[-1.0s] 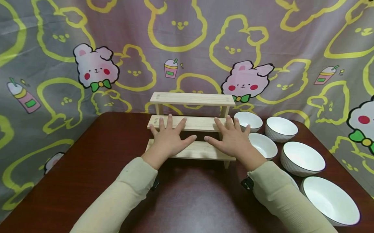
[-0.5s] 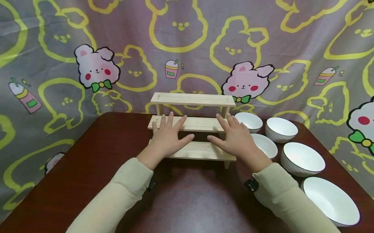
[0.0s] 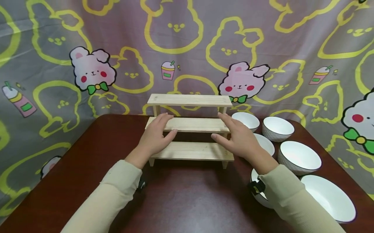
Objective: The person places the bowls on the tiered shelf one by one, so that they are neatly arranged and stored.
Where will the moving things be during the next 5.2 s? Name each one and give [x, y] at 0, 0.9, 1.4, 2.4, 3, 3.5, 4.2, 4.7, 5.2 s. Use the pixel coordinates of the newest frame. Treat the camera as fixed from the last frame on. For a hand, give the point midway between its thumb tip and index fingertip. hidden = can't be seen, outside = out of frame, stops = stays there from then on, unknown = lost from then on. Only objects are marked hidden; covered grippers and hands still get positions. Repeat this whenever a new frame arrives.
white bowl with dark rim: [266, 188] [266, 188] [266, 188] [266, 188] [266, 188] [261, 175] [261, 180] [262, 180] [257, 173]
left hand: [174, 123] [143, 115] [146, 119] [150, 121] stops
right hand: [216, 125] [250, 140] [265, 163] [261, 178] [261, 178] [263, 179] [263, 179] [263, 176] [260, 168]

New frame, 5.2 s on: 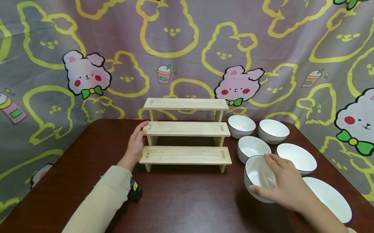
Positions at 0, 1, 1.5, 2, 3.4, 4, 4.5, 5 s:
white bowl with dark rim: [263, 179] [242, 153] [225, 143] [212, 129] [192, 105] [186, 101] [181, 99] [173, 97]
right hand: [258, 171] [236, 145] [220, 134] [207, 121] [187, 97] [181, 98] [176, 97] [168, 96]

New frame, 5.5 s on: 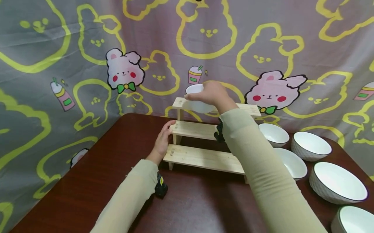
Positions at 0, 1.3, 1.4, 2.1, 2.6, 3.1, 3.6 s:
right hand: [194, 96] [199, 81] [202, 80] [224, 74] [248, 81] [276, 100] [307, 124]

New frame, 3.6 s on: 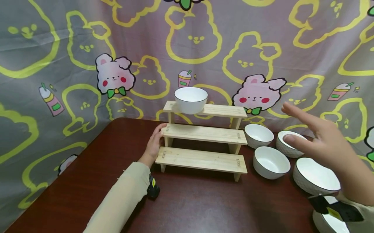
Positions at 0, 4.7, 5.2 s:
white bowl with dark rim: [333, 219] hidden [327, 205]

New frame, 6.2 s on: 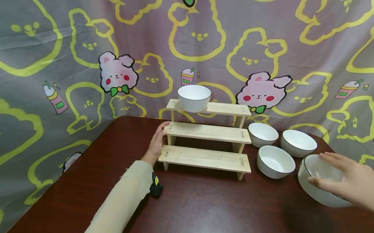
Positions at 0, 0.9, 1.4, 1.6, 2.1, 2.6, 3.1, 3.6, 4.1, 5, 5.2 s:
white bowl with dark rim: [326, 181] [299, 153] [287, 141] [282, 137] [271, 129] [259, 119] [250, 113] [244, 109] [241, 107] [234, 102] [234, 102]
right hand: [316, 165] [289, 142] [277, 131] [273, 128] [260, 120] [249, 110] [241, 103] [236, 101] [232, 100] [225, 95] [225, 94]

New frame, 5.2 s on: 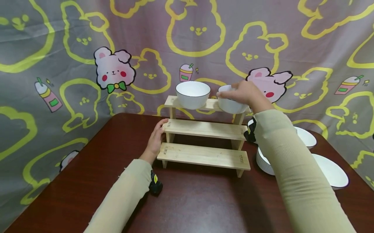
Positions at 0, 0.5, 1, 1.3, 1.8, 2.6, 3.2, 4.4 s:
right hand: [225, 91] [225, 90] [224, 86] [225, 84] [231, 83] [246, 90] [260, 102] [276, 137]

